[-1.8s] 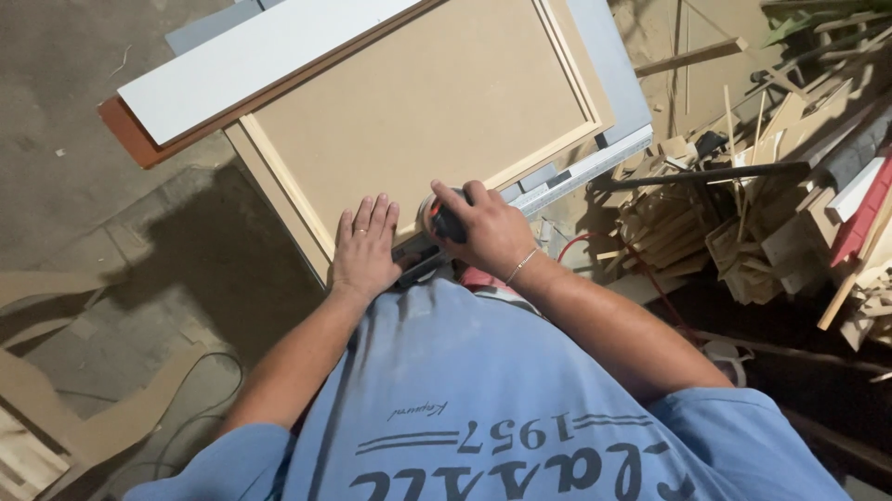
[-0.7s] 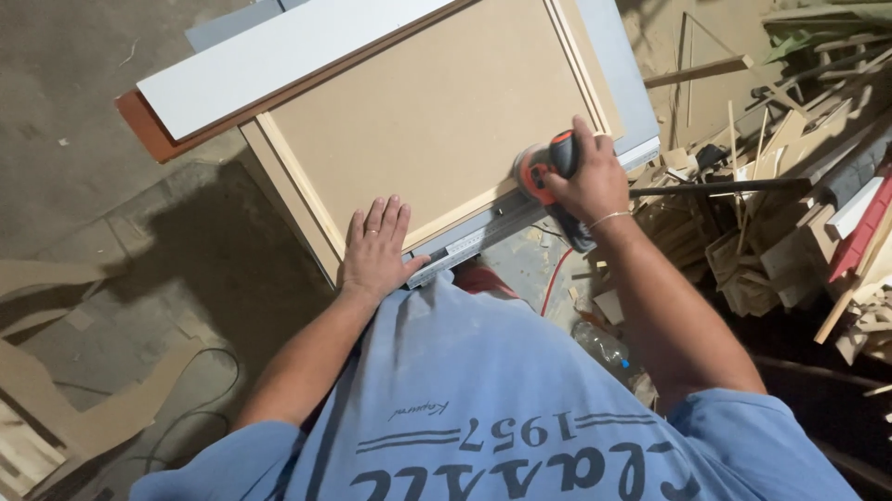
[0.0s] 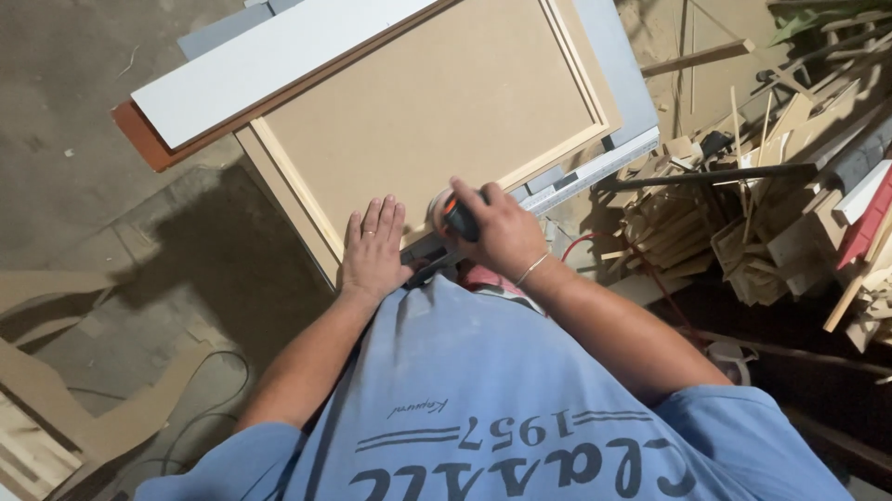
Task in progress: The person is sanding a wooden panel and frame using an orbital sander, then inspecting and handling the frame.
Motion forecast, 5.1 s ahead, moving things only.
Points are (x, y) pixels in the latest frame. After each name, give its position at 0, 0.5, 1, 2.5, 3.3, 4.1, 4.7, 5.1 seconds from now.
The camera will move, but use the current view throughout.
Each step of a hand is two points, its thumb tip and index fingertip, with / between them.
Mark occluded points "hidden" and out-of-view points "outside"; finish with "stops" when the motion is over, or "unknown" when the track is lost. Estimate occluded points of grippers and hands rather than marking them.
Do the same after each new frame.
orange and black orbital sander: (454, 217) (558, 157) (568, 156) (590, 150) (450, 217) (464, 224) (411, 261) (415, 240)
left hand: (413, 266)/(401, 207) (428, 267)/(400, 209) (429, 266)/(400, 209) (433, 268)/(403, 211) (408, 268)/(394, 212) (333, 216)/(307, 174) stops
right hand: (459, 243)/(455, 182) (556, 168)/(580, 108) (565, 165)/(595, 105) (588, 160)/(616, 102) (441, 235)/(461, 181) (462, 238)/(484, 180) (414, 286)/(417, 229) (414, 265)/(424, 208)

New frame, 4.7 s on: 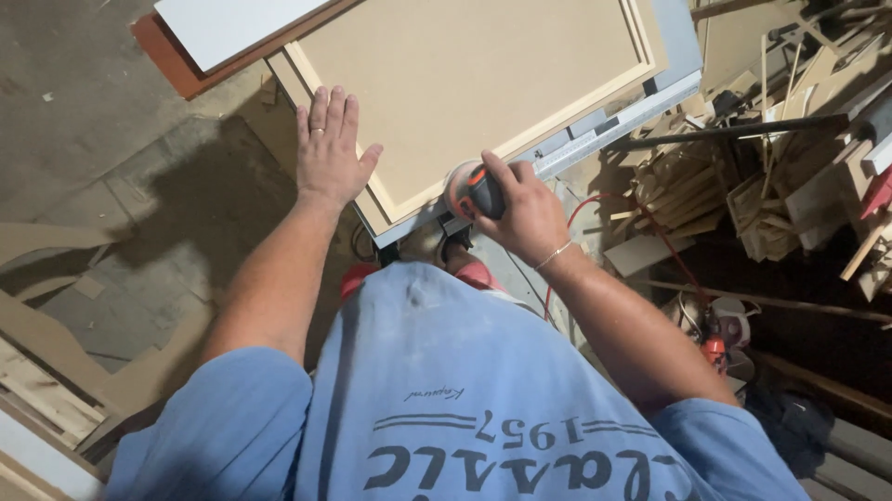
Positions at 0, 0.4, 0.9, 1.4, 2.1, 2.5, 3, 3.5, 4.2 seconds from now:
orange and black orbital sander: (477, 192) (482, 169) (510, 157) (424, 208) (385, 219) (379, 219) (380, 217) (381, 217) (467, 170)
right hand: (478, 218)/(485, 156) (480, 196)/(494, 133) (504, 172)/(524, 112) (435, 237)/(422, 176) (411, 249)/(374, 191) (406, 245)/(368, 191) (404, 250)/(367, 193) (406, 250)/(368, 192) (458, 187)/(479, 130)

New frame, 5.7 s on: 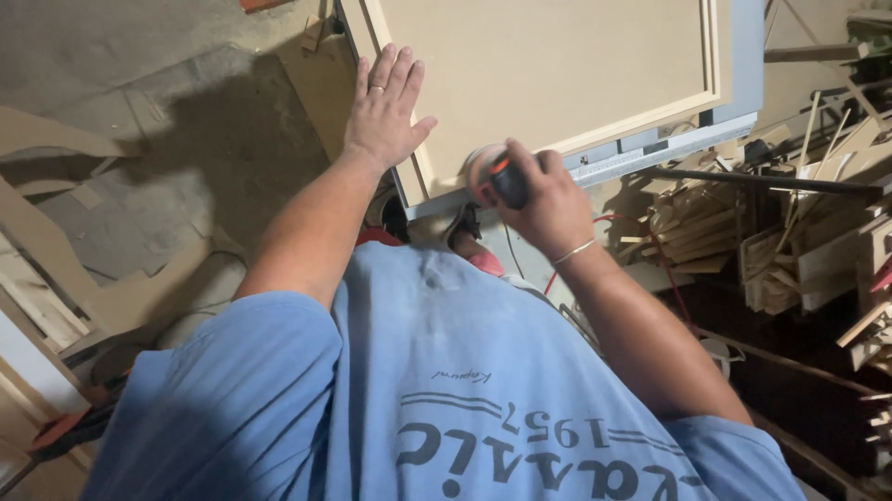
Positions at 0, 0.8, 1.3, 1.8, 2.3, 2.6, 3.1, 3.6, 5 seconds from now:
orange and black orbital sander: (498, 180) (485, 190) (451, 199) (429, 199) (480, 177) (542, 159) (515, 174) (441, 206) (529, 168)
right hand: (497, 202)/(510, 144) (484, 218)/(492, 159) (451, 232)/(446, 169) (416, 224)/(422, 170) (466, 195)/(492, 142) (534, 171)/(570, 117) (509, 194)/(536, 139) (426, 232)/(440, 179) (522, 184)/(554, 126)

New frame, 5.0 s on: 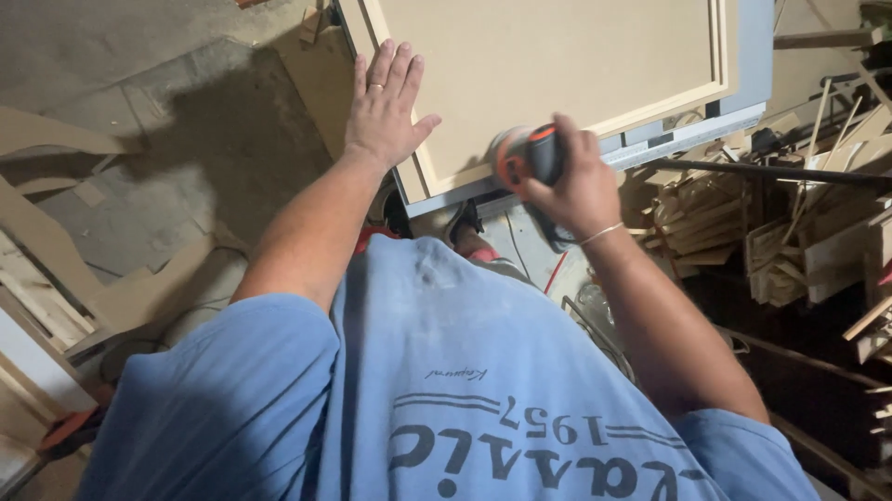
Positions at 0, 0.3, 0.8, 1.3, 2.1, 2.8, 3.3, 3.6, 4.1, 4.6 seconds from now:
orange and black orbital sander: (528, 161) (463, 187) (426, 186) (425, 187) (428, 185) (506, 165) (621, 140) (568, 156) (525, 174) (688, 118)
right hand: (522, 179)/(554, 118) (467, 225)/(468, 156) (439, 224)/(427, 151) (438, 221)/(425, 150) (439, 221)/(429, 149) (495, 187)/(526, 126) (627, 141)/(673, 83) (558, 165)/(601, 101) (513, 212)/(523, 142) (677, 144)/(713, 80)

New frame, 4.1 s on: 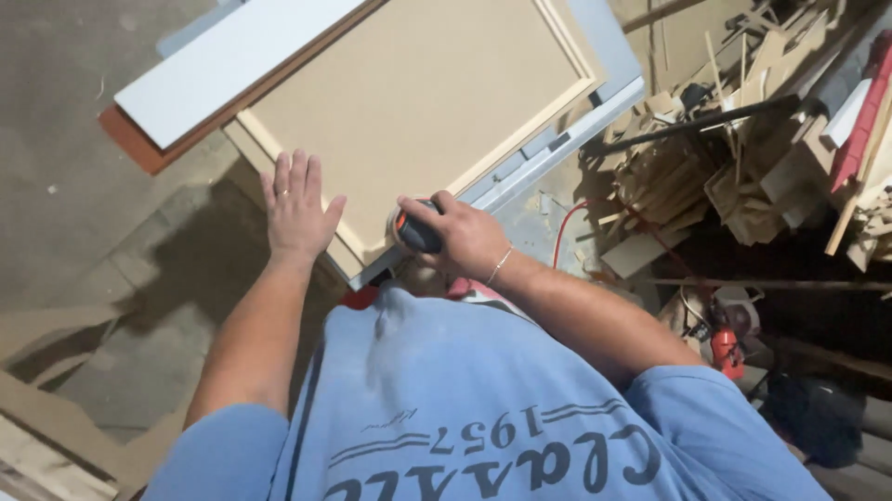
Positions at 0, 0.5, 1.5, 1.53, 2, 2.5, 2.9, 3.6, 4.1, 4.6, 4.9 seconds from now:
orange and black orbital sander: (415, 227) (546, 128) (614, 69) (620, 66) (621, 24) outside (623, 50) (637, 158) (608, 167) (615, 138) (669, 70)
left hand: (344, 201)/(314, 159) (350, 199)/(320, 160) (512, 168)/(499, 131) (512, 168)/(499, 131) (512, 166)/(501, 133) (507, 165)/(501, 129) (510, 165)/(501, 132) (440, 217)/(441, 189) (378, 277)/(370, 255) (455, 216)/(449, 194) (469, 179)/(461, 170)
right hand: (420, 262)/(402, 202) (542, 154)/(547, 93) (607, 101)/(613, 41) (610, 94)/(619, 37) (617, 46)/outside (617, 7)/outside (623, 65)/(636, 8) (642, 154)/(669, 110) (622, 160)/(637, 109) (619, 134)/(636, 74) (669, 74)/(692, 9)

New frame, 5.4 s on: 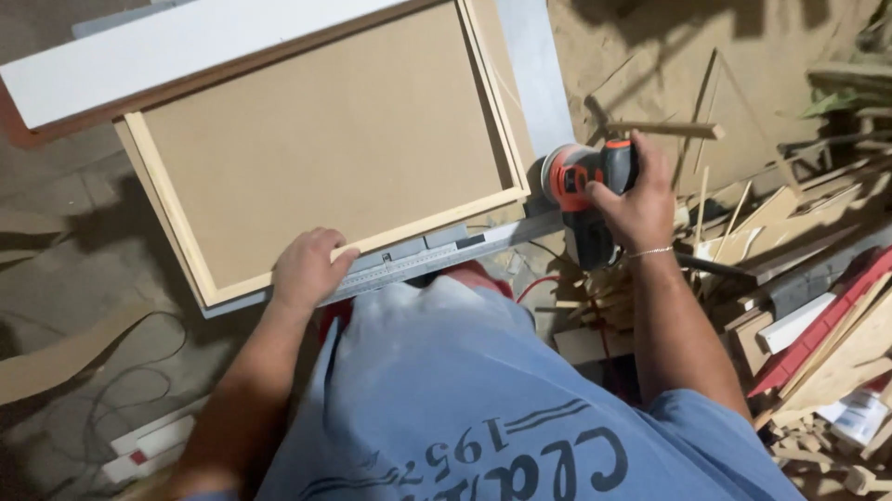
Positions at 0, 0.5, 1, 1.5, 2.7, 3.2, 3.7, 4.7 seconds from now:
orange and black orbital sander: (587, 185) (611, 186) (601, 170) (579, 160) (583, 177) (536, 199) stops
rectangular pale wooden frame: (328, 139) (341, 142) (341, 149) (336, 147) (328, 158) (341, 158) (357, 155) (268, 130)
stacked white and reddish-brown boards: (237, 45) (237, 45) (237, 45) (237, 45) (237, 45) (237, 45) (320, 9) outside
left hand: (354, 254)/(339, 245) (363, 253)/(343, 256) (345, 261)/(327, 259) (323, 271)/(316, 260) (336, 269)/(322, 258) (377, 252)/(373, 240) (382, 246)/(380, 242) (279, 242)/(216, 239)
right hand: (590, 188)/(633, 132) (593, 202)/(631, 142) (580, 185)/(609, 124) (566, 168)/(587, 106) (567, 174)/(605, 113) (494, 95)/(517, 15) (346, 36)/outside outside

